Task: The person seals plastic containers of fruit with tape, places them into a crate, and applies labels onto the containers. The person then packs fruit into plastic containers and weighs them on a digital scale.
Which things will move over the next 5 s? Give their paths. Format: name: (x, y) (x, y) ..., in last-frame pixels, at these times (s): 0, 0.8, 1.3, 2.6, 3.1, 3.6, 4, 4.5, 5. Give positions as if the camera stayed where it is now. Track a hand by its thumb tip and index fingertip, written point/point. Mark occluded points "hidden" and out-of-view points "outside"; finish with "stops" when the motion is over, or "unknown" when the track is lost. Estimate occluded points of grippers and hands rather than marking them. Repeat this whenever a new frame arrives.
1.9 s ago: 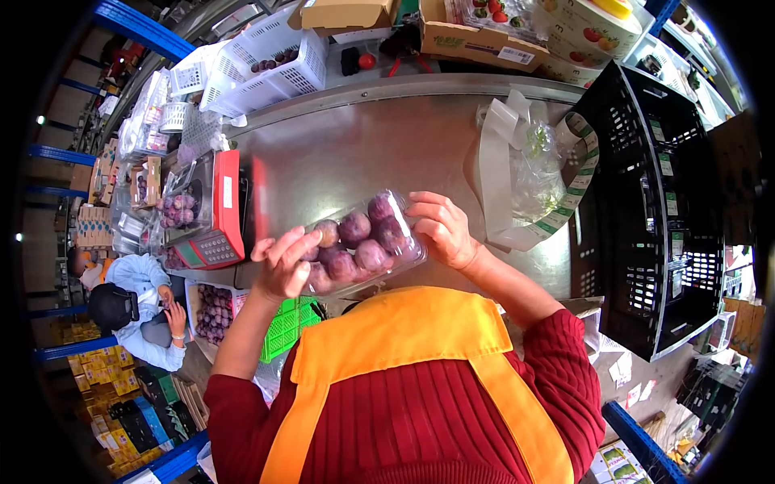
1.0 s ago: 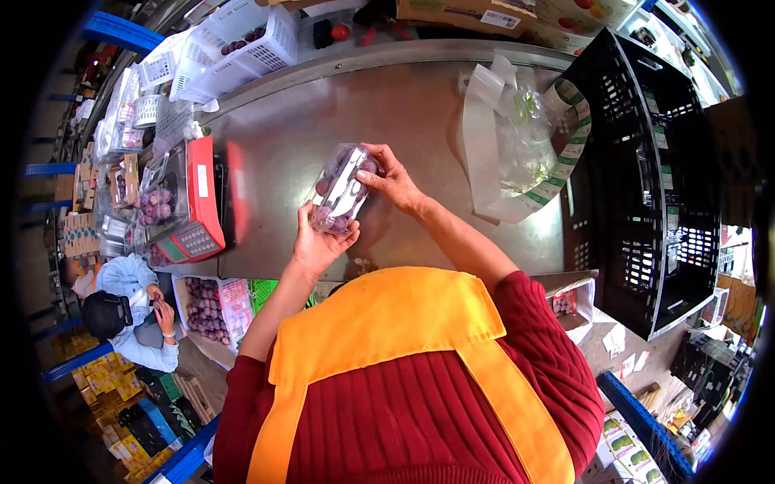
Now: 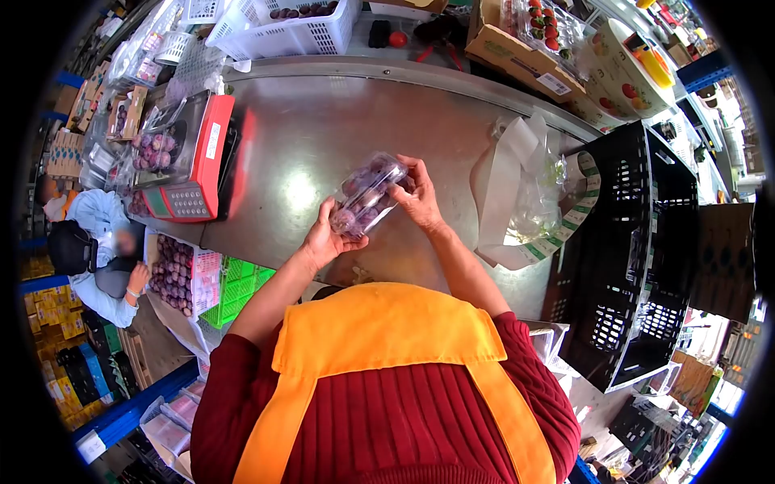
clear clamshell container of plums: (368, 194) (364, 179) (377, 177) (366, 181) (366, 181) (366, 181) (366, 181) (366, 181) (347, 192)
purple plum: hidden hidden (431, 146) (414, 193) (376, 197) (361, 200) (363, 197) (362, 204) (362, 204)
purple plum with a yellow patch: hidden hidden hidden hidden (353, 177) (334, 181) (329, 175) hidden hidden
left hand: (331, 196)/(359, 207) (346, 215)/(345, 208) (365, 206)/(369, 203) (355, 203)/(356, 194) (354, 196)/(363, 166) (353, 202)/(353, 176) (350, 188)/(350, 184) (288, 103)/(282, 88) (317, 203)/(311, 189)
right hand: (389, 188)/(399, 156) (373, 203)/(379, 187) (431, 146)/(423, 148) (428, 198)/(428, 188) (387, 209)/(392, 186) (374, 215)/(372, 194) (385, 211)/(384, 199) (428, 184)/(427, 178) (366, 160)/(363, 171)

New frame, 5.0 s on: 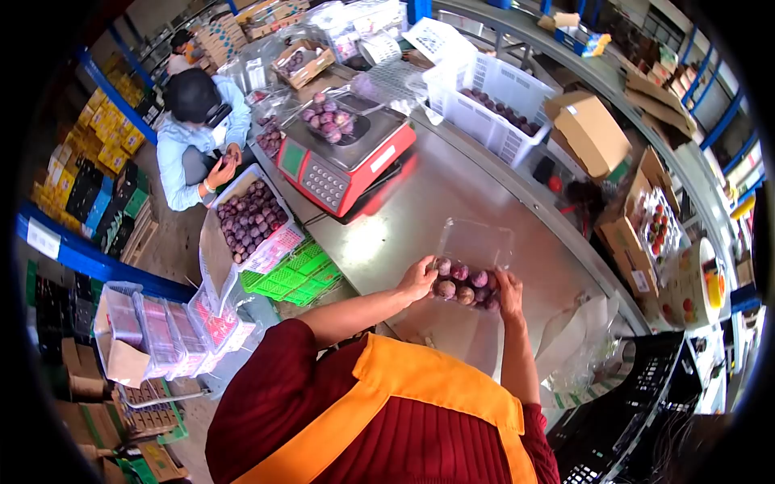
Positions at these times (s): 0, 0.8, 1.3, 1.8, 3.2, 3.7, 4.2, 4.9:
clear clamshell container of plums: (467, 281) (448, 275) (440, 271) (430, 259) (434, 259) (447, 251) (409, 162) (359, 127)
clear clamshell container of plums: (329, 120) (329, 120) (329, 120) (329, 120) (329, 120) (330, 121) (310, 103) (258, 145)
purple plum: (465, 294) (465, 294) (465, 294) (465, 294) (465, 294) (465, 294) (424, 189) (346, 128)
reddish purple plum: (318, 98) (318, 98) (317, 97) (372, 197) hidden hidden hidden hidden
left hand: (437, 272)/(436, 257) (308, 107)/(310, 102) (312, 104)/(321, 89) (370, 197)/(378, 185) (419, 93)/(428, 83) (316, 110)/(310, 113) (290, 102)/(288, 106) (239, 145)/(232, 149)
right hand: (498, 268)/(488, 273) (481, 271)/(473, 271) (471, 267)/(461, 269) (462, 257)/(453, 258) (464, 256)/(455, 256) (480, 253)/(469, 253) (442, 147)/(431, 154) (398, 109)/(403, 113)

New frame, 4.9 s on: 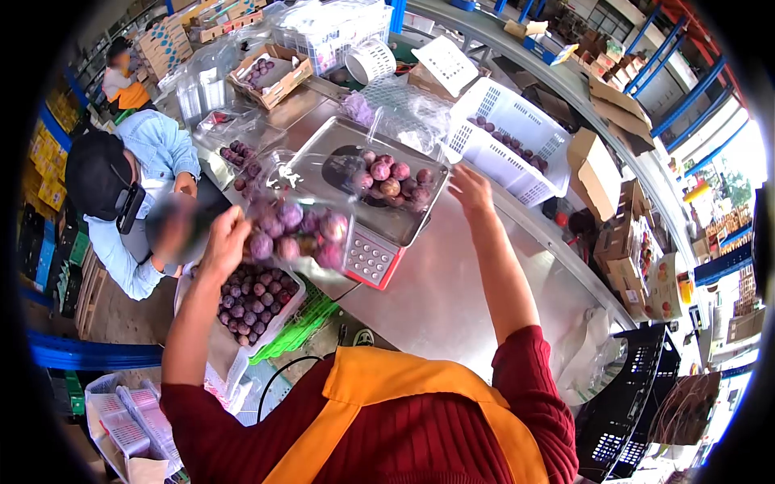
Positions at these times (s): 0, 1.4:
clear clamshell container of plums: (297, 232) (482, 306)
left hand: (249, 222)/(238, 231) (383, 172)/(385, 163)
right hand: (455, 168)/(451, 168) (455, 151)/(448, 156)

